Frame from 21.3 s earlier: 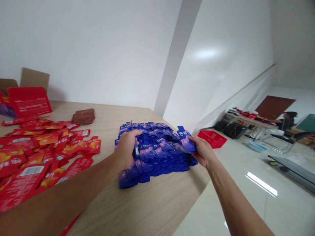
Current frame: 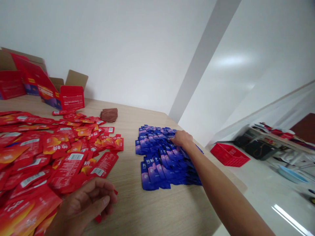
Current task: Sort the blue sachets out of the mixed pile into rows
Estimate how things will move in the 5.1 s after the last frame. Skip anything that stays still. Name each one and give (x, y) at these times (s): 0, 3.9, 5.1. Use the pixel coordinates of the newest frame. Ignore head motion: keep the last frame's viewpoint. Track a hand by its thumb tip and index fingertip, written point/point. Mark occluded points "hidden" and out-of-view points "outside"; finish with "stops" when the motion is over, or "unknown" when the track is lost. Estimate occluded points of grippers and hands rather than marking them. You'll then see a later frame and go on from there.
red and orange sachet: hidden outside (5, 160)
right hand: (172, 139)/(177, 136) (33, 163)/(26, 151) (23, 146)/(21, 141)

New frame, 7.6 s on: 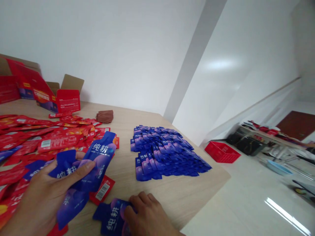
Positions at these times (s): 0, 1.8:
small bunch of blue sachets: (88, 170) (80, 172)
blue sachet: (114, 218) (140, 186)
right hand: (126, 224)/(126, 215) (150, 206)/(145, 190)

